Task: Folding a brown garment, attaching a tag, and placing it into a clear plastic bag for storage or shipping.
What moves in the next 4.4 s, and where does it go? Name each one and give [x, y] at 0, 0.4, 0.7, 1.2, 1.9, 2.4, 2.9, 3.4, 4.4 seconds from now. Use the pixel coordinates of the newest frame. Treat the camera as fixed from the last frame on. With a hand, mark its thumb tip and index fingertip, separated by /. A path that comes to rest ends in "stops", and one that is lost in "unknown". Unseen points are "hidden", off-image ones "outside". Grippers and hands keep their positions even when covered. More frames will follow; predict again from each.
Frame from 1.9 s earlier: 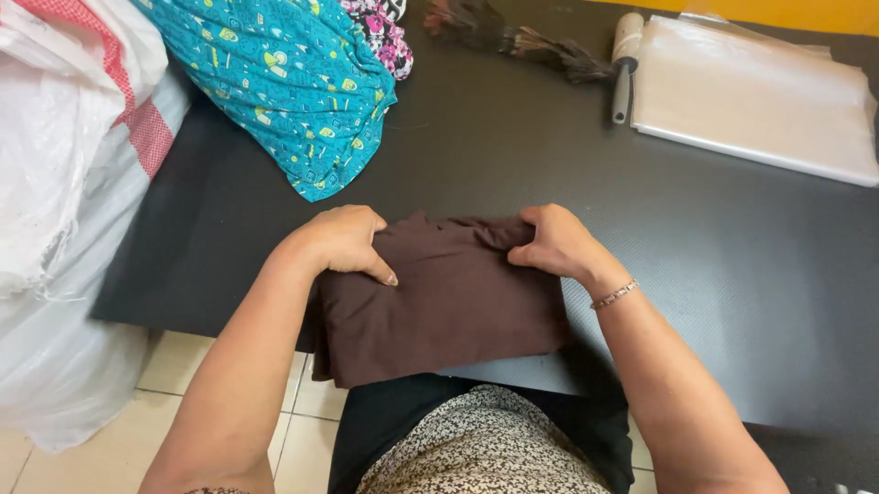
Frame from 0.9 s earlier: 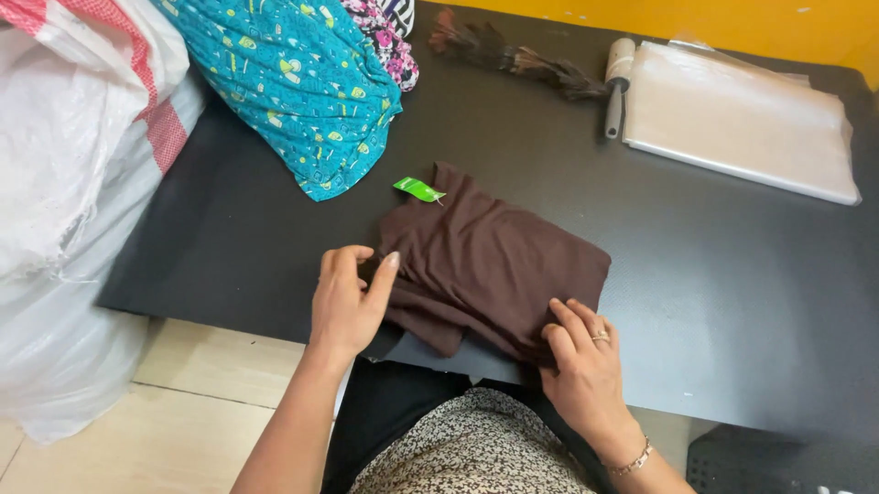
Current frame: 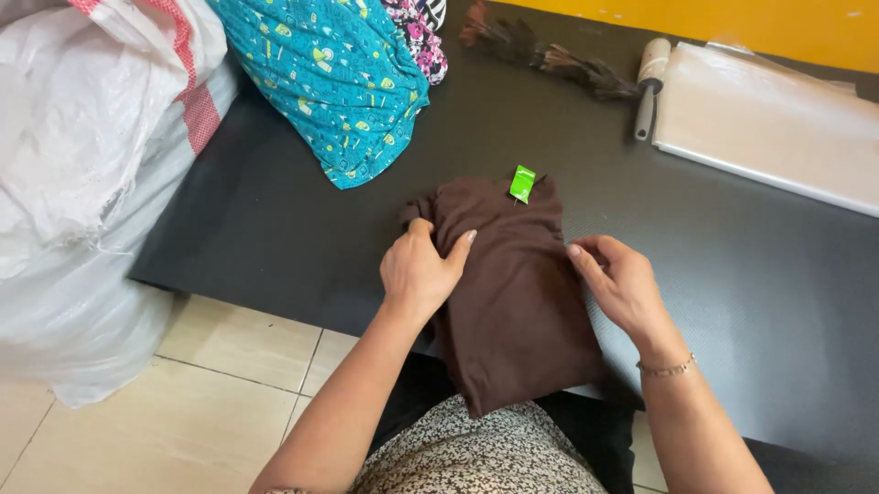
green and white tag: [522, 184] [506, 185] [510, 186] [475, 184] [480, 179] [482, 177] [510, 180] [477, 243] [489, 234]
left hand: [468, 240]/[431, 236] [424, 232]/[411, 242] [445, 186]/[416, 197] [399, 190]/[389, 194] [420, 187]/[402, 177] [495, 265]/[469, 215] [492, 261]/[468, 213] [405, 228]/[389, 211] [435, 220]/[430, 199]
right hand: [572, 250]/[574, 247] [535, 221]/[535, 228] [548, 197]/[554, 201] [528, 189]/[527, 188] [517, 194]/[523, 197] [464, 183]/[494, 200] [490, 193]/[486, 180] [539, 247]/[541, 243] [512, 289]/[513, 277]

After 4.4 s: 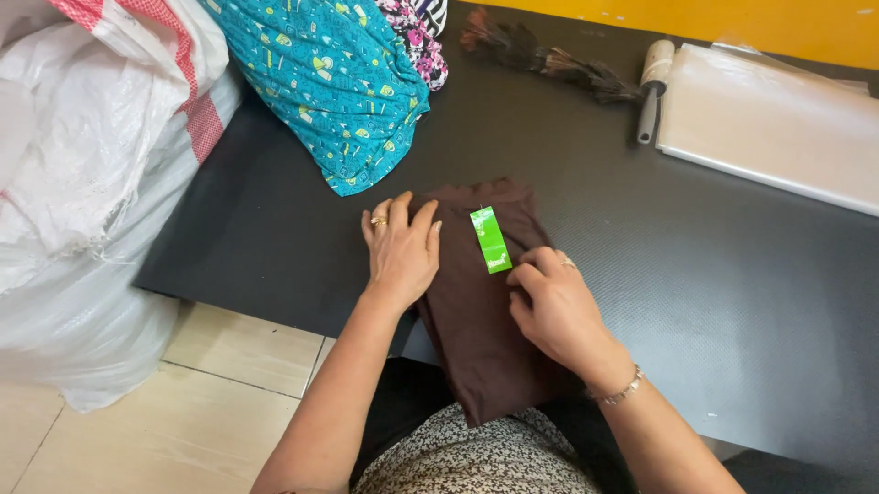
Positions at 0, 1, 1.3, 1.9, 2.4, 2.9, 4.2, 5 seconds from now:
brown garment: [492, 302] [511, 271] [521, 244] [519, 250] [512, 249] [514, 251] [511, 244] [515, 267]
green and white tag: [490, 240] [537, 223] [565, 206] [552, 210] stops
left hand: [436, 226]/[431, 205] [484, 200]/[462, 177] [478, 199]/[463, 181] [446, 273]/[430, 278] [552, 306]/[531, 246] [555, 322]/[546, 267] [573, 360]/[542, 329] [495, 280]/[460, 234]
right hand: [514, 296]/[515, 284] [545, 263]/[561, 268] [598, 258]/[599, 262] [583, 244]/[581, 256] [581, 207]/[586, 211] [591, 194]/[601, 201] [566, 264]/[577, 232] [501, 149]/[515, 130]

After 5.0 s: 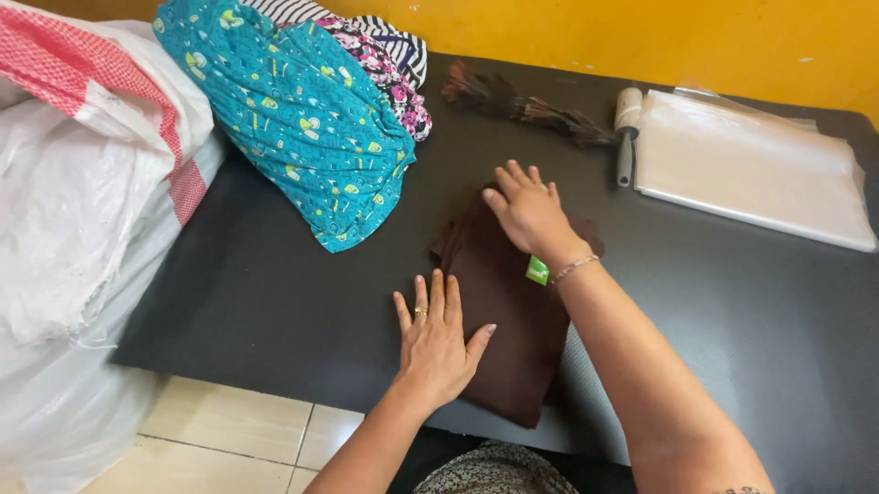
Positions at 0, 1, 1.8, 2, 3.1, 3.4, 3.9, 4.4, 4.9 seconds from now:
brown garment: [508, 309] [487, 291] stops
green and white tag: [537, 270] [537, 270] [572, 230] [538, 247] [527, 245] stops
left hand: [491, 326]/[452, 280] [555, 292]/[530, 251] [547, 273]/[523, 236] [523, 265]/[514, 233] [532, 277]/[509, 247] [625, 244]/[612, 212] [646, 212]/[639, 199] [651, 203]/[653, 178] [668, 217]/[684, 166]
right hand: [486, 193]/[498, 173] [639, 245]/[644, 257] [577, 249]/[579, 245] [525, 281]/[531, 270] [679, 213]/[672, 204] [679, 204]/[678, 214] [670, 206]/[675, 186] [664, 216]/[678, 219] [714, 181]/[702, 186]

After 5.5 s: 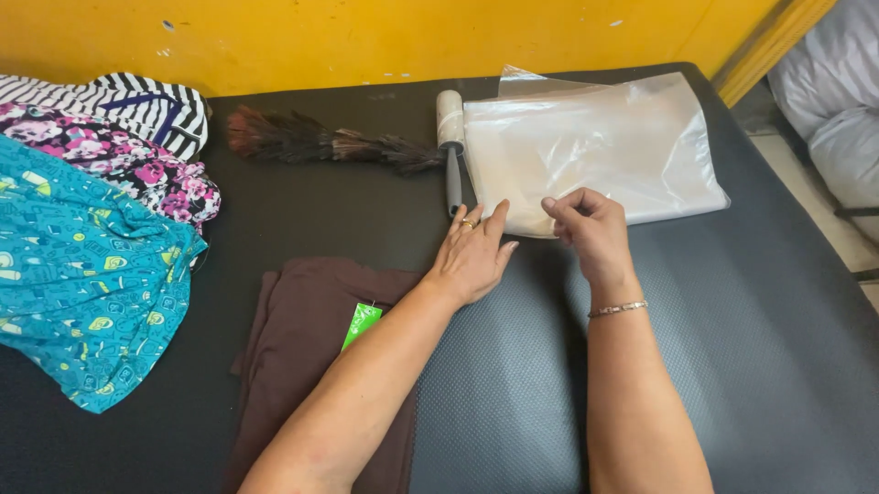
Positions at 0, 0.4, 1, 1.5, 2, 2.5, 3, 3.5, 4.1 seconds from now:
clear plastic bag: [591, 154] [584, 159] [632, 160] [702, 264] [662, 328] [637, 472] [318, 339] [188, 329] [188, 326]
left hand: [514, 246]/[506, 202] [520, 255]/[517, 225] [522, 251]/[517, 226] [529, 270]/[518, 222] [565, 380]/[580, 234] [469, 432]/[464, 323] [153, 359]/[173, 341] [25, 373]/[29, 364] [335, 435]/[311, 418]
right hand: [545, 202]/[552, 213] [555, 208]/[554, 216] [725, 214]/[716, 214] outside [814, 265]/[826, 261] [860, 199]/[822, 193] [547, 238]/[487, 254] [350, 364]/[357, 351] [357, 388]/[354, 374]

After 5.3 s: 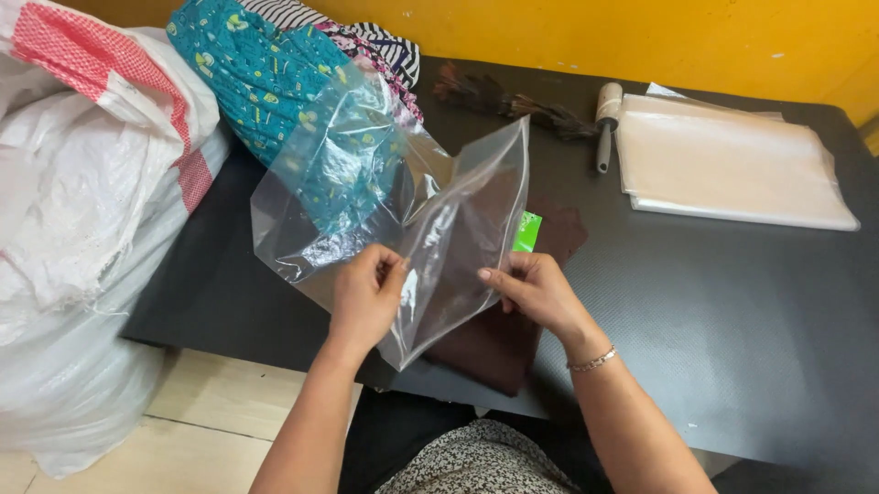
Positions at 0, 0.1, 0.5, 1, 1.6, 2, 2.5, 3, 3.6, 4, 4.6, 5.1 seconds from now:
brown garment: [501, 299] [501, 299] [485, 283] [514, 308] [588, 326] [579, 324] [592, 300] [598, 319] [563, 316] [521, 290] [510, 297] [514, 304]
green and white tag: [526, 232] [526, 232] [524, 239] [568, 279] hidden hidden hidden hidden hidden hidden [567, 296] [568, 299]
clear plastic bag: [398, 213] [382, 213] [362, 205] [388, 209] [409, 220] [407, 220] [409, 224] [403, 221] [435, 238] [483, 268] [491, 262] [481, 259]
left hand: [403, 267]/[401, 270] [386, 259]/[386, 266] [364, 257]/[364, 263] [395, 263]/[391, 268] [459, 284]/[457, 287] [456, 283]/[456, 287] [464, 295]/[469, 280] [502, 312]/[506, 287] [497, 317]/[543, 288] [564, 353]/[625, 323] [578, 388]/[638, 352] [585, 381]/[590, 375]
right hand: [480, 273]/[492, 289] [505, 247]/[506, 258] [493, 237]/[527, 187] [538, 272]/[563, 252] [632, 303]/[651, 282] [520, 416]/[570, 308] [600, 348]/[607, 302] [651, 378]/[643, 320] [586, 355]/[572, 300] [564, 326]/[571, 323] [552, 277]/[555, 243] [540, 363]/[537, 309]

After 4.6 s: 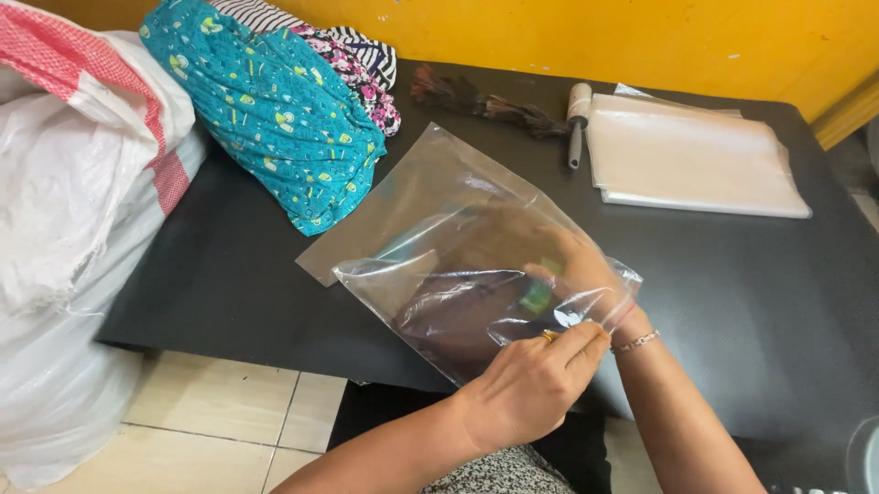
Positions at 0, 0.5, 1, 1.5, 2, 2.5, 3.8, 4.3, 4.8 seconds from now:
brown garment: [488, 291] [490, 296] [456, 259] [425, 233] [468, 281] [454, 258] [461, 251] stops
green and white tag: [541, 287] [541, 289] [477, 240] [455, 206] [517, 262] [488, 229] [511, 237] [511, 237] [499, 225]
clear plastic bag: [464, 254] [456, 252] [457, 258] [454, 262] [508, 307] [505, 311] stops
left hand: [549, 371]/[603, 333] [557, 366]/[561, 359] [555, 365]/[566, 362] [567, 367]/[577, 358] [657, 463]/[689, 457] [539, 305]/[512, 255] [478, 304]/[452, 255] [473, 315]/[454, 272] [472, 315]/[452, 271]
right hand: [526, 268]/[528, 236] [516, 352]/[512, 299] [435, 300]/[448, 243] [419, 260]/[430, 211] [476, 326]/[490, 269] [455, 305]/[457, 247] [479, 305]/[485, 252] [494, 322]/[514, 269] [473, 278]/[486, 234]

